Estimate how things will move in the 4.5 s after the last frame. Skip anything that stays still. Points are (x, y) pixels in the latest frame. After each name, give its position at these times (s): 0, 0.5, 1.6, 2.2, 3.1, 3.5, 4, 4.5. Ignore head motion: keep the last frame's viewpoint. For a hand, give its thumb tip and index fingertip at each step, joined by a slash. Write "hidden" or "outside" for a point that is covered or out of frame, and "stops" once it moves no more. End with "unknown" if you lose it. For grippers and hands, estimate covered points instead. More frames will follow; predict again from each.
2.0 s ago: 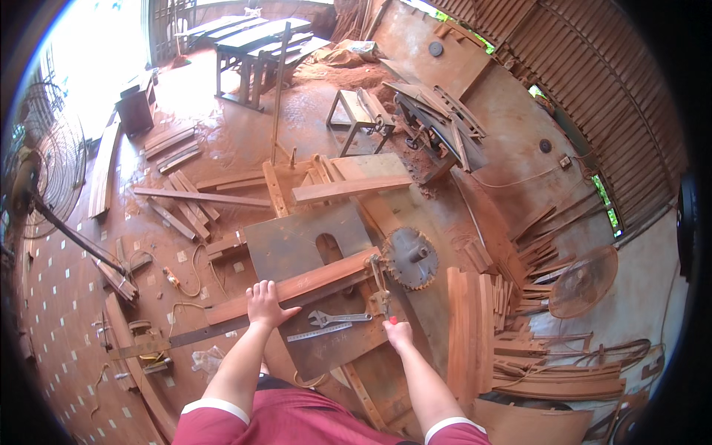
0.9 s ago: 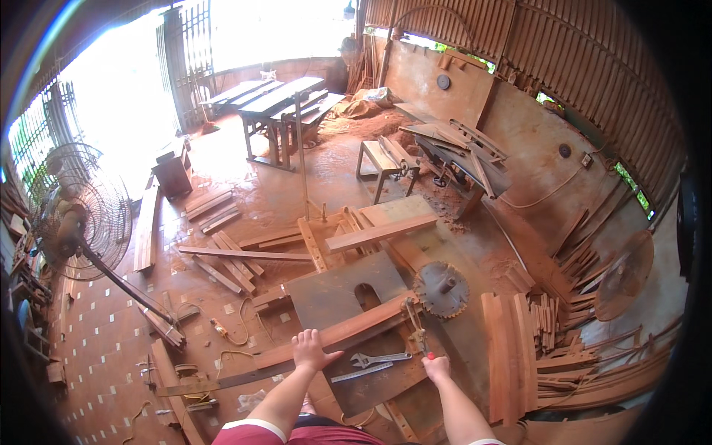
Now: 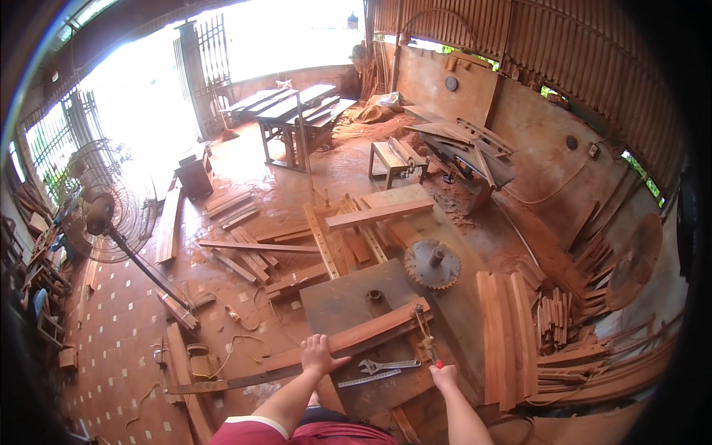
curved reddish wooden plank: (348, 337) (355, 352) (360, 349) (355, 350) (352, 339) (308, 328) (319, 354) (269, 362)
toggle clamp with red handle: (429, 344) (435, 359) (437, 360) (451, 355) (440, 348) (441, 351) stops
sliding metal saw table with fence: (367, 336) (375, 350) (381, 351) (380, 348) (373, 342) stops
left hand: (349, 358)/(325, 339) (356, 375)/(330, 355) (351, 374)/(327, 354) (348, 374)/(325, 353) (340, 353)/(322, 342) (292, 341)/(275, 336) (278, 378)/(269, 376) (293, 387)/(280, 354)
right hand: (431, 367)/(437, 375) (436, 381)/(442, 389) (437, 381)/(448, 387) (448, 338)/(452, 350) (448, 350)/(452, 353) (442, 365)/(462, 357) (397, 406)/(408, 394) (349, 402)/(368, 361)

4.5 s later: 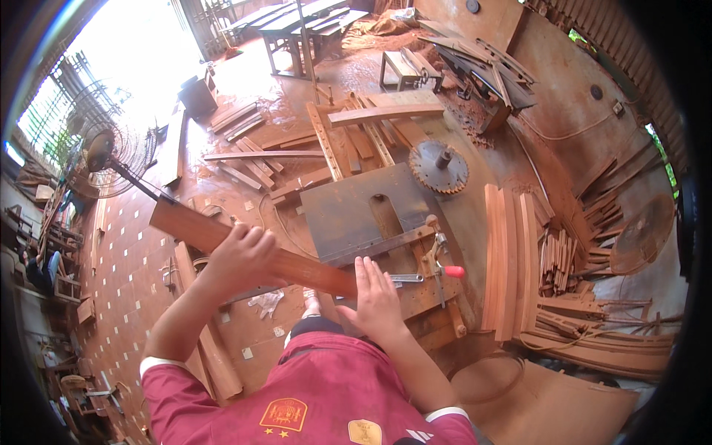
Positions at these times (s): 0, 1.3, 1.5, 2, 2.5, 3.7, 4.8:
curved reddish wooden plank: (256, 256) (300, 200) (306, 213) (323, 246) (347, 241) (346, 247) (349, 250)
left hand: (280, 284)/(267, 246) (306, 262)/(287, 240) (300, 252)/(277, 232) (331, 264)/(315, 246) (352, 259)/(335, 243) (353, 248)/(347, 241) (350, 271)/(327, 246)
right hand: (340, 305)/(360, 257) (359, 301)/(370, 273) (440, 282)/(453, 269) (438, 296)/(462, 283) (442, 297)/(467, 283) (459, 283)/(459, 278) (456, 299)/(457, 299)

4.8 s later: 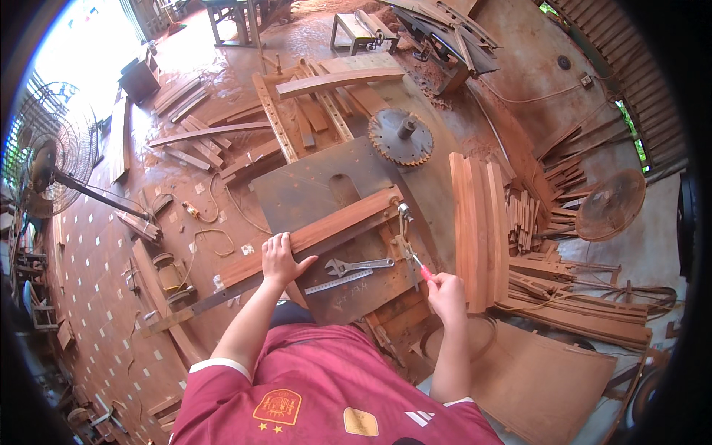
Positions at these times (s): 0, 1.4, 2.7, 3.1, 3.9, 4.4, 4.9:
curved reddish wooden plank: (310, 235) (312, 236) (307, 234) (302, 236) (305, 233) (307, 224) (296, 206)
toggle clamp with red handle: (408, 247) (405, 244) (405, 243) (404, 241) (409, 239) (402, 235) (393, 215)
sliding metal saw table with fence: (330, 228) (330, 228) (330, 228) (330, 228) (330, 228) (327, 218) (314, 200)
left hand: (315, 258)/(286, 233) (314, 258)/(286, 233) (316, 255)/(288, 231) (317, 252)/(289, 228) (316, 252)/(288, 228) (309, 246)/(281, 222) (301, 227)/(274, 203)
right hand: (429, 281)/(431, 281) (408, 271)/(413, 280) (400, 203)/(402, 190) (401, 196)/(403, 192) (408, 280)/(425, 282) (402, 263)/(407, 272) (397, 246)/(400, 254)

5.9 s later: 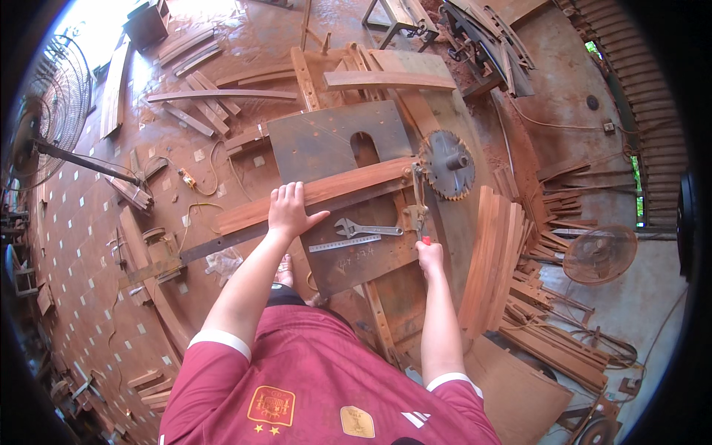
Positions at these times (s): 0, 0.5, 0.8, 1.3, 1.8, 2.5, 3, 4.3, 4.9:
curved reddish wooden plank: (317, 193) (314, 178) (315, 173) (315, 170) (319, 177) (324, 199) (333, 212) (334, 230) (338, 236)
toggle clamp with red handle: (419, 215) (415, 205) (411, 199) (407, 194) (406, 200) (411, 222) (413, 235) (415, 251) (417, 258)
sliding metal saw table with fence: (344, 191) (338, 179) (339, 174) (338, 171) (341, 177) (346, 200) (352, 213) (357, 230) (358, 236)
right hand: (416, 245)/(419, 254) (413, 233)/(416, 242) (410, 228)/(413, 237) (406, 225)/(409, 233) (405, 228)/(408, 236) (410, 248)/(412, 256) (412, 260)/(414, 268) (413, 276)/(414, 282) (416, 284)/(416, 288)

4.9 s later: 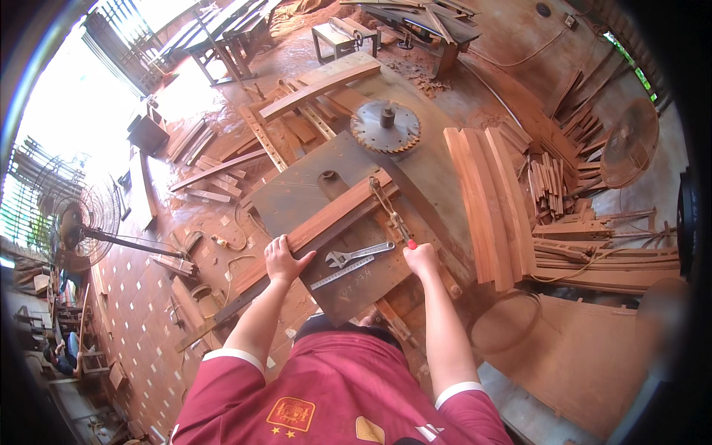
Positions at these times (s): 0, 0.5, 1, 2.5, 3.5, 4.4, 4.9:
curved reddish wooden plank: (311, 227) (311, 228) (311, 229) (310, 230) (281, 227) (212, 207) (195, 196)
right hand: (405, 248)/(413, 255) (406, 248)/(413, 255) (407, 248)/(415, 256) (409, 248)/(416, 256) (410, 246)/(423, 258) (403, 221)/(415, 223) (411, 264)/(420, 254)

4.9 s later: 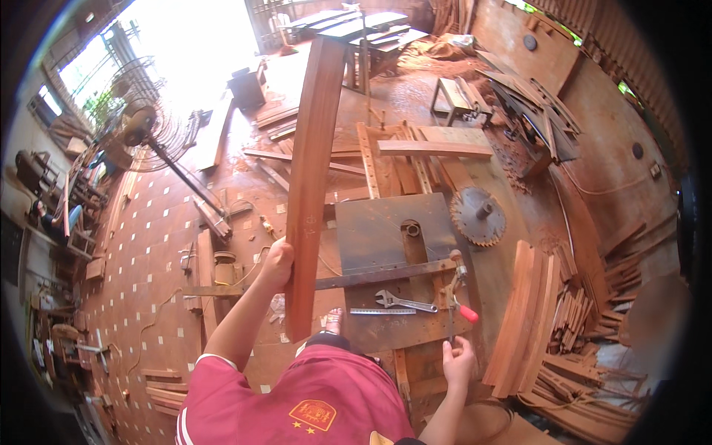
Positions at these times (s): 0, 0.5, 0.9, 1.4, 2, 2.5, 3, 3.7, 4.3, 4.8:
curved reddish wooden plank: (307, 195) (284, 163) (315, 190) (325, 226) (334, 277) (325, 218) (402, 173) (433, 165) (438, 165) (441, 161)
left hand: (285, 244)/(307, 241) (286, 232)/(260, 218) (278, 250)/(243, 229) (265, 260)/(228, 244) (296, 291)/(270, 272) (311, 242)/(293, 222) (404, 183)/(393, 167) (406, 178)/(403, 162) (407, 171)/(401, 157) (397, 167)/(392, 150)
right hand: (446, 343)/(456, 339) (443, 346)/(451, 342) (440, 342)/(448, 337) (433, 341)/(446, 329) (406, 335)/(418, 316) (402, 354)/(411, 347) (380, 396)/(383, 399) (387, 395)/(384, 401) (307, 433)/(309, 437) (368, 429)/(365, 433)

